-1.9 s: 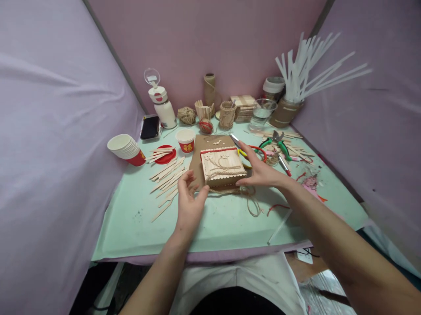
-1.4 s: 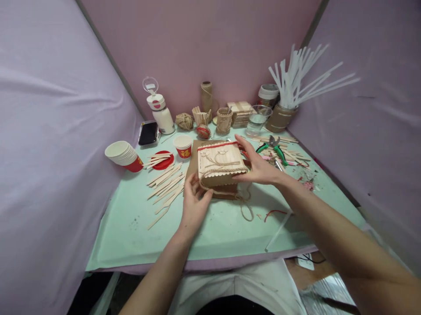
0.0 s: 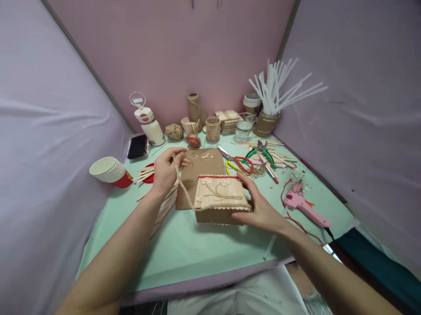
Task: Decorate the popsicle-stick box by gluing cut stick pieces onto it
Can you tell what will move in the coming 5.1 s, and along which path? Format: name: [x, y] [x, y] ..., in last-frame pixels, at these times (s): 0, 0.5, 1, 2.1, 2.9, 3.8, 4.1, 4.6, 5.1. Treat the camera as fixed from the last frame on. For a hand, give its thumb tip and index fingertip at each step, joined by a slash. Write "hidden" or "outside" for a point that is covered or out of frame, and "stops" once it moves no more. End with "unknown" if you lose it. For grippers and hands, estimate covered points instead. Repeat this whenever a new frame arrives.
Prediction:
popsicle-stick house-shaped box: [222, 198] [212, 189] [212, 189] [212, 192] [210, 190] [209, 186] [209, 185] stops
length of jute twine: [184, 187] [189, 185] [189, 189] [204, 204] [214, 199] [210, 198] [212, 197] [212, 197] [216, 194]
small tangle of twine scraps: [259, 169] [268, 165] [275, 162] [234, 143] stops
left hand: [185, 152]/[188, 150] [192, 165]/[197, 162] [191, 165]/[197, 161] [188, 204]/[192, 197] [187, 206]/[200, 202] [185, 208]/[195, 202] [185, 208]/[195, 202] [186, 207]/[195, 202] [201, 201]/[207, 195]
right hand: [230, 213]/[235, 172] [234, 175]/[231, 156] [267, 152]/[270, 150] [221, 210]/[224, 173] [235, 198]/[229, 193] stops

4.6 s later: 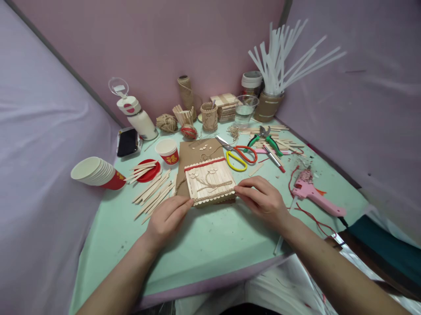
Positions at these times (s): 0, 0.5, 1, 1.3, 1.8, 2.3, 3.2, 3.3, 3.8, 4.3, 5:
pink hot glue gun: [312, 194] [312, 194] [312, 194] [311, 191] [314, 188] [320, 211] [274, 219] [274, 219] [269, 219] stops
length of jute twine: [214, 195] [218, 192] [224, 190] [225, 190] [227, 191] [227, 193] [220, 197] [218, 195] stops
left hand: [185, 208]/[195, 203] [202, 202]/[208, 194] [210, 196]/[213, 195] [211, 193]/[209, 197] [213, 193]/[212, 195] [213, 190]/[212, 194] [205, 196]/[205, 201] [205, 194]/[207, 200] [207, 189]/[210, 194] [206, 189]/[208, 195] [206, 190]/[208, 197]
right hand: [241, 193]/[231, 190] [241, 192]/[230, 190] [262, 188]/[258, 174] [310, 199]/[313, 185] [309, 191]/[311, 187] [327, 220]/[302, 224] [276, 233]/[264, 228] [276, 233]/[264, 230] [271, 233]/[266, 239] stops

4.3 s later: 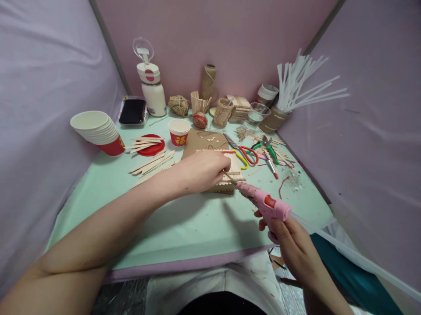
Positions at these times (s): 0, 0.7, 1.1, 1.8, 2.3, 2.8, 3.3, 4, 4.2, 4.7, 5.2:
pink hot glue gun: [268, 206] [269, 206] [266, 206] [261, 207] [254, 206] [322, 197] [301, 202] [303, 206] stops
length of jute twine: [230, 178] [230, 178] [229, 177] [228, 177] [228, 178] [230, 177] [230, 180] [224, 180] [223, 180] stops
left hand: [221, 171]/[220, 178] [220, 172]/[219, 179] [221, 172]/[219, 179] [219, 172]/[219, 179] [218, 173]/[218, 179] [219, 172]/[218, 180] [214, 176]/[214, 180] [199, 183]/[207, 180] [200, 185]/[208, 181] stops
right hand: [270, 216]/[262, 228] [270, 217]/[261, 226] [268, 218]/[259, 229] [264, 217]/[255, 228] [257, 217]/[249, 226] [317, 206]/[300, 202] [300, 205]/[303, 200] [246, 185]/[237, 180] [245, 185]/[235, 182] [246, 184]/[235, 181] [239, 185]/[232, 182]

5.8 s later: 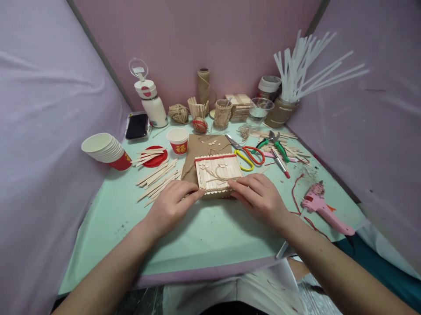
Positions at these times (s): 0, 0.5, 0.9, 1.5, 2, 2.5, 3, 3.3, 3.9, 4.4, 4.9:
length of jute twine: [218, 188] [216, 188] [214, 189] [211, 190] [221, 189] [234, 185] [228, 184] [228, 184] [224, 184] [222, 184] [220, 185]
left hand: [198, 196]/[205, 193] [197, 194]/[203, 192] [197, 195]/[203, 192] [195, 197]/[203, 193] [193, 198]/[202, 191] [221, 188]/[223, 187] [222, 186]/[222, 188] [222, 186]/[222, 188] [217, 186]/[219, 189] [216, 186]/[218, 189] [214, 186]/[216, 190]
right hand: [235, 191]/[228, 185] [236, 191]/[227, 188] [231, 193]/[220, 190] [225, 193]/[215, 191] [238, 189]/[233, 176] [254, 181]/[249, 180] [237, 184]/[235, 187] [236, 183]/[235, 188] [230, 185]/[232, 189] stops

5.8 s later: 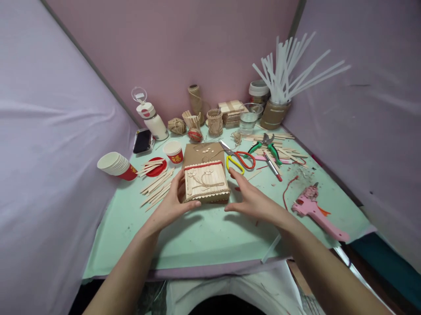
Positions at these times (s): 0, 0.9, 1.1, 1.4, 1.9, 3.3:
length of jute twine: [208, 193] [185, 199] [183, 201] [203, 201] [206, 197] [199, 196]
left hand: [201, 200]/[187, 166] [188, 207]/[184, 170] [188, 210]/[182, 169] [198, 209]/[179, 166] [205, 205]/[189, 166] [189, 207]/[189, 197]
right hand: [225, 206]/[227, 163] [218, 219]/[228, 161] [219, 222]/[228, 162] [223, 203]/[223, 162] [219, 191]/[215, 165] [214, 193]/[208, 193]

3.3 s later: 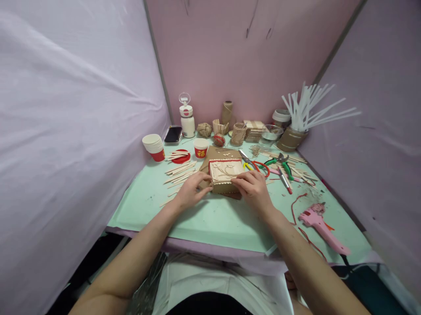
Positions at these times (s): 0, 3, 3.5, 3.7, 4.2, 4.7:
pink hot glue gun: [318, 225] [318, 225] [316, 220] [320, 218] [281, 205] [251, 201]
length of jute twine: [222, 180] [232, 181] [233, 180] [232, 180] [231, 180] [227, 179]
left hand: [212, 187]/[214, 180] [213, 185]/[218, 183] [213, 184]/[218, 183] [213, 184]/[218, 182] [217, 176]/[219, 176] [220, 175]/[221, 176]
right hand: [235, 181]/[230, 181] [311, 216]/[305, 196] [314, 226]/[321, 223] [323, 221]/[325, 220] [278, 208]/[267, 208] [245, 207]/[239, 204]

